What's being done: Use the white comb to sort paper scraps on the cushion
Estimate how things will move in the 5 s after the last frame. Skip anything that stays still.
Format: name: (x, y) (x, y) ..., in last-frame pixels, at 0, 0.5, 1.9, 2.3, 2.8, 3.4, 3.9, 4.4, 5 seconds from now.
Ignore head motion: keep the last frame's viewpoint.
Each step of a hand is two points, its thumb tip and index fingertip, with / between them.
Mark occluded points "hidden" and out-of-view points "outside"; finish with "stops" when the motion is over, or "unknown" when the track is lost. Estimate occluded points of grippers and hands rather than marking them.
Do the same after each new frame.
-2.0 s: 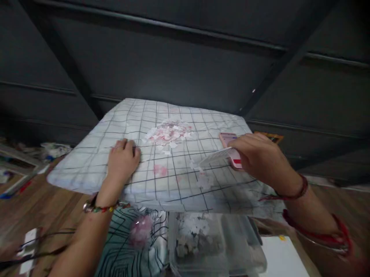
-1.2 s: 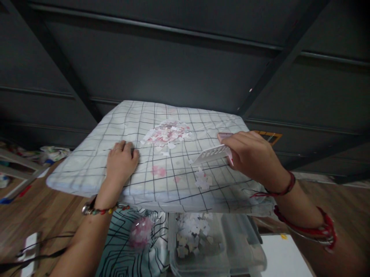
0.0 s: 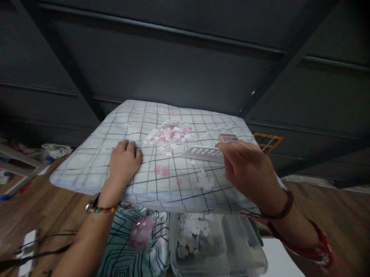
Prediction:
white plastic comb: (203, 155) (203, 170) (222, 181) (223, 180) (233, 175) (205, 150) (210, 149) (195, 141) (194, 140)
right hand: (227, 153)/(212, 151) (214, 160)/(199, 148) (236, 161)/(218, 159) (237, 162)/(221, 163) (243, 160)/(230, 159) (222, 139)/(213, 144) (227, 139)/(218, 144) (216, 134)/(202, 137) (217, 132)/(202, 136)

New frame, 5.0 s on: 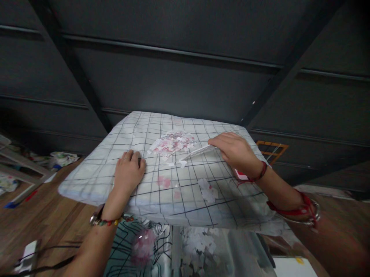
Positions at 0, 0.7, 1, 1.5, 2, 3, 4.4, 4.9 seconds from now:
white plastic comb: (197, 152) (207, 156) (207, 156) (210, 166) (197, 155) (192, 164) (210, 169) (201, 151)
right hand: (219, 143)/(205, 147) (228, 149)/(215, 153) (229, 151)/(217, 155) (229, 152)/(219, 159) (214, 145)/(205, 149) (210, 151)/(202, 161) (228, 152)/(218, 159) (218, 143)/(207, 144)

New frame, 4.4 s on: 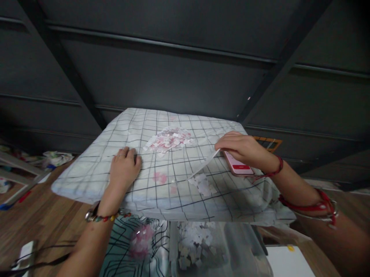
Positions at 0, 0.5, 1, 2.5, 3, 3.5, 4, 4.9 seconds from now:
white plastic comb: (206, 163) (197, 146) (194, 149) (196, 153) (198, 154) (204, 160) (209, 158) (194, 140)
right hand: (223, 146)/(213, 153) (213, 138)/(202, 140) (210, 143)/(200, 146) (213, 142)/(199, 147) (219, 144)/(205, 148) (222, 145)/(210, 151) (227, 144)/(217, 150) (213, 135)/(199, 136)

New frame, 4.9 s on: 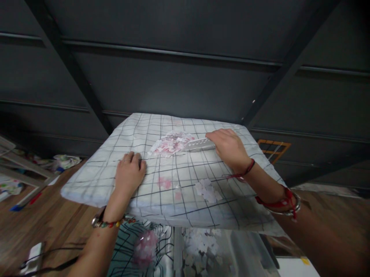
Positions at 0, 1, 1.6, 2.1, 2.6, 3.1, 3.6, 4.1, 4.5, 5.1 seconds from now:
white plastic comb: (199, 145) (195, 142) (195, 143) (199, 143) (194, 147) (193, 148) (192, 149) (190, 151) stops
right hand: (217, 140)/(204, 141) (213, 139)/(201, 138) (214, 140)/(201, 139) (216, 141)/(204, 141) (213, 144)/(199, 142) (212, 145)/(199, 144) (211, 147)/(200, 147) (209, 148)/(197, 150) stops

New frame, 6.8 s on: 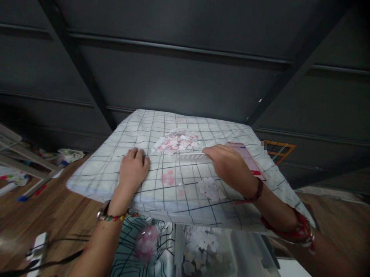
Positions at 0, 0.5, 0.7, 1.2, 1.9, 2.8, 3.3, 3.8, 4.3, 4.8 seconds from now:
white plastic comb: (193, 158) (216, 157) (210, 169) (205, 177) (189, 176) (193, 156) (220, 183) (252, 223) (198, 163) (181, 165)
small heap of white paper scraps: (210, 189) (210, 189) (210, 189) (210, 189) (210, 189) (210, 189) (214, 192) (203, 238) stops
left hand: (146, 158)/(144, 152) (146, 157)/(144, 152) (146, 157)/(143, 151) (145, 157)/(143, 152) (146, 157)/(143, 152) (140, 159)/(139, 148) (156, 162)/(156, 154) (158, 161)/(156, 154) (135, 158)/(134, 150) (130, 162)/(128, 155)
right hand: (213, 154)/(199, 156) (238, 158)/(225, 153) (230, 169)/(214, 164) (216, 172)/(208, 169) (204, 180)/(191, 176) (209, 145)/(200, 149) (246, 172)/(228, 179) (296, 207)/(265, 215) (223, 167)/(207, 166) (200, 167)/(191, 169)

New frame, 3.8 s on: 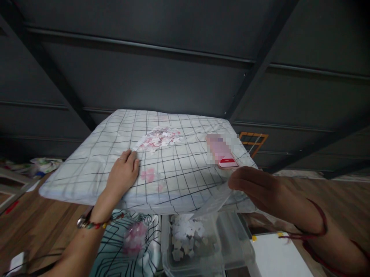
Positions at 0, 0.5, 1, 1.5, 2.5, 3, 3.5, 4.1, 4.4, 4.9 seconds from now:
white plastic comb: (215, 201) (172, 156) (156, 159) (132, 178) (175, 138) (176, 134) (170, 138) (170, 139) (165, 138) (169, 136)
small heap of pink paper scraps: (149, 175) (149, 175) (149, 175) (139, 187) (128, 241) hidden hidden hidden hidden hidden
left hand: (138, 159)/(137, 153) (114, 158)/(113, 150) (110, 163)/(108, 156) (106, 164)/(109, 157) (103, 163)/(105, 153) (130, 136)/(126, 131) (130, 141)/(130, 136) (131, 142)/(131, 138) stops
right hand: (246, 182)/(225, 192) (193, 156)/(180, 158) (173, 159)/(166, 162) (152, 180)/(141, 184) (188, 131)/(182, 132) (193, 129)/(182, 128) (188, 135)/(175, 139) (186, 136)/(175, 140) (181, 138)/(169, 140) (186, 134)/(175, 137)

